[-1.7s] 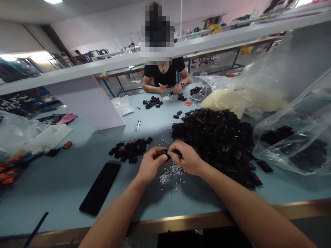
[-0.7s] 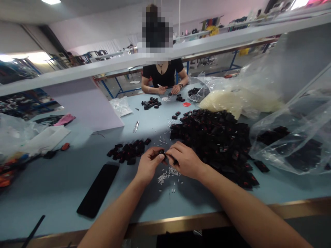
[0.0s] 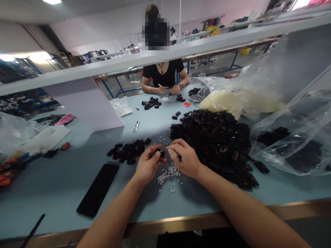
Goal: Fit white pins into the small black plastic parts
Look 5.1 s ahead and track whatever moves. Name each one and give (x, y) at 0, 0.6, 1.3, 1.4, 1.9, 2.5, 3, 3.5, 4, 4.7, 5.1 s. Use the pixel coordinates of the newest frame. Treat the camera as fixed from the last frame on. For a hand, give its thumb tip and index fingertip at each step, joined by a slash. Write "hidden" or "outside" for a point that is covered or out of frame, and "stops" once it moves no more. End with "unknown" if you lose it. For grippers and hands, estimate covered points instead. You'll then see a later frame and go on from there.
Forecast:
small black plastic part: (160, 152) (162, 156) (162, 155) (162, 155) (164, 155) (164, 156) stops
thin black pick tool: (178, 157) (184, 150) (182, 146) (181, 146) (180, 149) stops
left hand: (161, 152)/(160, 147) (163, 155)/(163, 151) (164, 156)/(164, 148) (164, 156)/(164, 149) (166, 157)/(165, 150) (166, 158)/(165, 151) (168, 159)/(166, 152) (169, 160)/(168, 155) stops
right hand: (171, 150)/(166, 150) (181, 139)/(174, 145) (173, 146)/(173, 145) (172, 148)/(172, 146) (171, 150)/(170, 152) stops

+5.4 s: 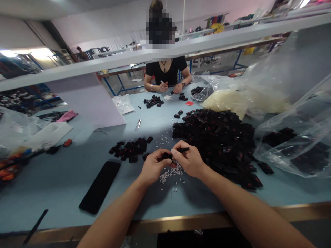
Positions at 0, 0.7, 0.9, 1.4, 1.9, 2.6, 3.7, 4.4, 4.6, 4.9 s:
small black plastic part: (168, 156) (167, 155) (163, 153) (162, 153) (160, 152) (162, 152) hidden hidden hidden hidden
thin black pick tool: (182, 150) (182, 149) (182, 147) (176, 154) (172, 146) (173, 146) (186, 147) (188, 143) (193, 138) (188, 141)
left hand: (172, 160)/(172, 155) (171, 157)/(170, 153) (169, 153)/(167, 149) (166, 151)/(164, 149) (164, 150)/(164, 150) (166, 150)/(166, 148) (162, 149)/(164, 152) (148, 145)/(149, 146) (151, 151)/(150, 151) (151, 156)/(153, 154)
right hand: (173, 151)/(174, 154) (174, 148)/(173, 152) (175, 145)/(172, 145) (172, 151)/(166, 144) (169, 156)/(163, 149) (169, 154)/(168, 152) (182, 137)/(180, 136) (185, 132)/(180, 136) (189, 128)/(178, 135) (189, 129)/(178, 140)

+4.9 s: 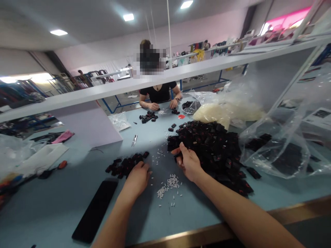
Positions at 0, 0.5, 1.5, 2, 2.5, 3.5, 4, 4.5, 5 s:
thin black pick tool: (182, 152) (181, 153) (180, 155) (179, 154) (174, 168) (171, 173) (171, 173) (175, 162) (178, 157)
left hand: (149, 170)/(151, 168) (150, 166)/(152, 164) (156, 165)/(158, 166) (152, 168)/(158, 167) (160, 164)/(161, 167) (162, 168)/(164, 172) (161, 165)/(163, 172) (160, 168)/(161, 162) (159, 165)/(158, 160)
right hand: (181, 141)/(174, 153) (179, 143)/(174, 154) (176, 146)/(171, 157) (174, 148)/(170, 156) (165, 165)/(159, 162) (165, 169)/(159, 170) (165, 169)/(161, 171) (168, 162)/(168, 164) (168, 158)/(170, 161)

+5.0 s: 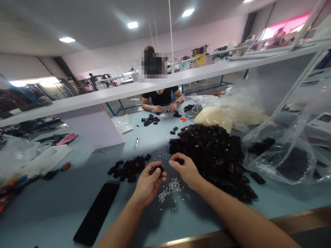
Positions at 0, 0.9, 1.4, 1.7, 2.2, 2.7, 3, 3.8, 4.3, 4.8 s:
thin black pick tool: (179, 161) (178, 164) (178, 165) (177, 166) (175, 174) (174, 173) (177, 166) stops
left hand: (161, 169)/(160, 164) (162, 170)/(161, 160) (164, 172)/(159, 164) (166, 174)/(161, 165) stops
right hand: (170, 162)/(171, 164) (168, 165)/(168, 168) (168, 165)/(169, 169) (168, 166)/(168, 170) (170, 170)/(164, 171) (171, 170)/(164, 170) (168, 164)/(166, 167) (167, 168)/(169, 174) (167, 168)/(169, 175) (166, 168)/(171, 172)

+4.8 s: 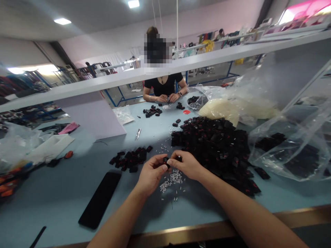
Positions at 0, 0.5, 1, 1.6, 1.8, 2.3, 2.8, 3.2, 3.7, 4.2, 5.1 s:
thin black pick tool: (178, 158) (178, 157) (178, 157) (179, 154) (180, 153) stops
right hand: (167, 159)/(172, 163) (168, 159)/(171, 159) (168, 161)/(171, 159) (169, 152)/(173, 159) (170, 151)/(173, 158) (171, 150)/(173, 157) stops

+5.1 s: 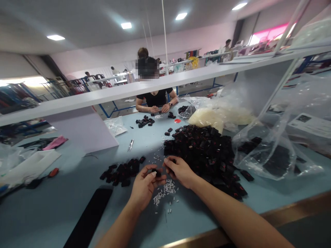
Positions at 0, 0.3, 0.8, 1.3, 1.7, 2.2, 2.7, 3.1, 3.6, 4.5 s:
thin black pick tool: (173, 161) (171, 164) (171, 163) (172, 164) (173, 164) (173, 164) (173, 164) (173, 165) (172, 167) (171, 168)
right hand: (163, 158)/(165, 166) (168, 153)/(166, 163) (169, 156)/(166, 163) (165, 165)/(163, 166) (164, 165)/(163, 167) (165, 165)/(164, 167) (164, 166)/(163, 168) (164, 167)/(163, 169) stops

